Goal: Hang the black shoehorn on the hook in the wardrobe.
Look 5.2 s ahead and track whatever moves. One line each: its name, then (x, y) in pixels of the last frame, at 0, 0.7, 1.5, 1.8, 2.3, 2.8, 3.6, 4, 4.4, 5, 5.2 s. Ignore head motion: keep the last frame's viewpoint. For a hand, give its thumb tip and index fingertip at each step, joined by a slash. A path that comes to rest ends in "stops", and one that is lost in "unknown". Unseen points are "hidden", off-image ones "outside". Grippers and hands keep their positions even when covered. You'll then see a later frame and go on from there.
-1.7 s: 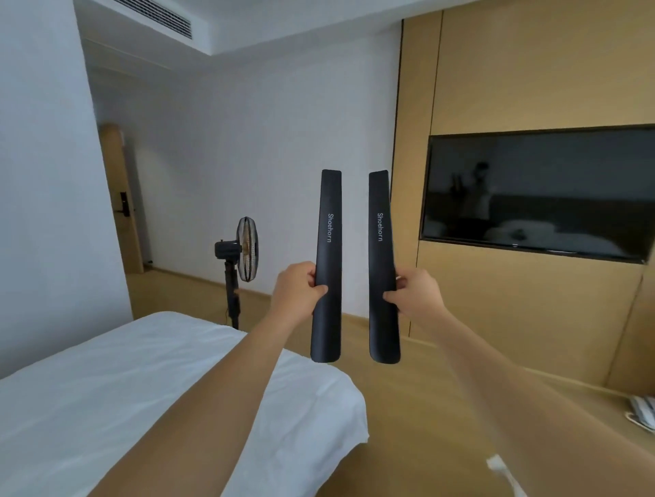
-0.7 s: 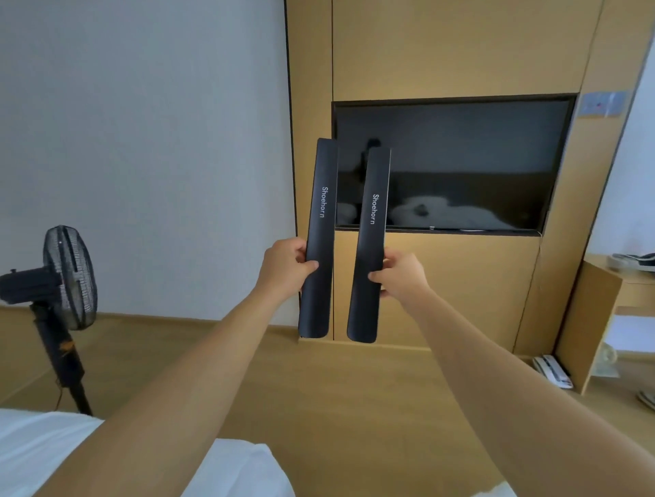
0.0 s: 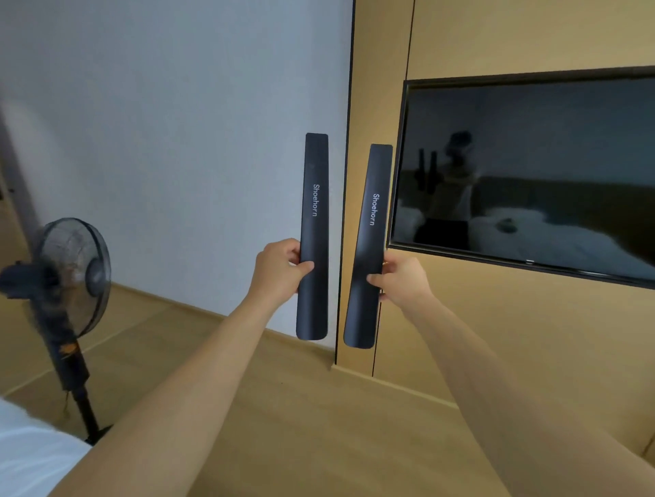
black shoehorn: (314, 237) (256, 184) (198, 166) (186, 162) (163, 156) (137, 152) (68, 150) (33, 153) outside outside outside
black shoehorn: (369, 247) (287, 186) (216, 169) (203, 163) (180, 159) (153, 156) (85, 152) (47, 156) (4, 154) outside outside
left hand: (310, 263)/(311, 260) (255, 201)/(255, 198) (199, 177)/(199, 174) (188, 173)/(187, 169) (164, 164)/(163, 161) (137, 160)/(139, 157) (71, 157)/(67, 155) (35, 160)/(34, 158) outside outside outside
right hand: (369, 276)/(369, 258) (290, 207)/(287, 200) (219, 182)/(216, 176) (206, 175)/(203, 170) (182, 168)/(180, 164) (156, 164)/(153, 159) (88, 161)/(87, 155) (51, 164)/(48, 160) (8, 163)/(6, 159) outside outside

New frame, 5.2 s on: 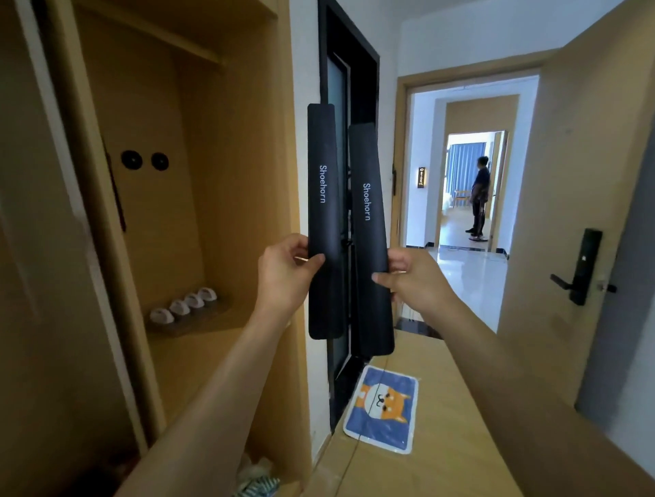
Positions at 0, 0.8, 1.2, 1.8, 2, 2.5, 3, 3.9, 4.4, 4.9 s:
black shoehorn: (324, 222) (262, 204) (223, 205) (172, 203) (163, 197) (148, 181) (145, 177) stops
black shoehorn: (369, 240) (282, 210) (239, 206) (201, 204) (190, 201) (175, 194) (169, 190) (161, 178) stops
left hand: (321, 254)/(320, 249) (261, 223)/(260, 221) (222, 224)/(220, 220) (168, 215)/(170, 214) (159, 209)/(160, 210) (142, 188)/(146, 191) (135, 190)/(141, 197) (132, 189)/(131, 191) (133, 190)/(133, 193) (132, 191)/(136, 193)
right hand: (374, 276)/(367, 261) (285, 228)/(281, 220) (243, 223)/(239, 216) (206, 218)/(204, 212) (196, 215)/(193, 210) (180, 207)/(177, 202) (173, 204)/(175, 197) (165, 191)/(171, 188) stops

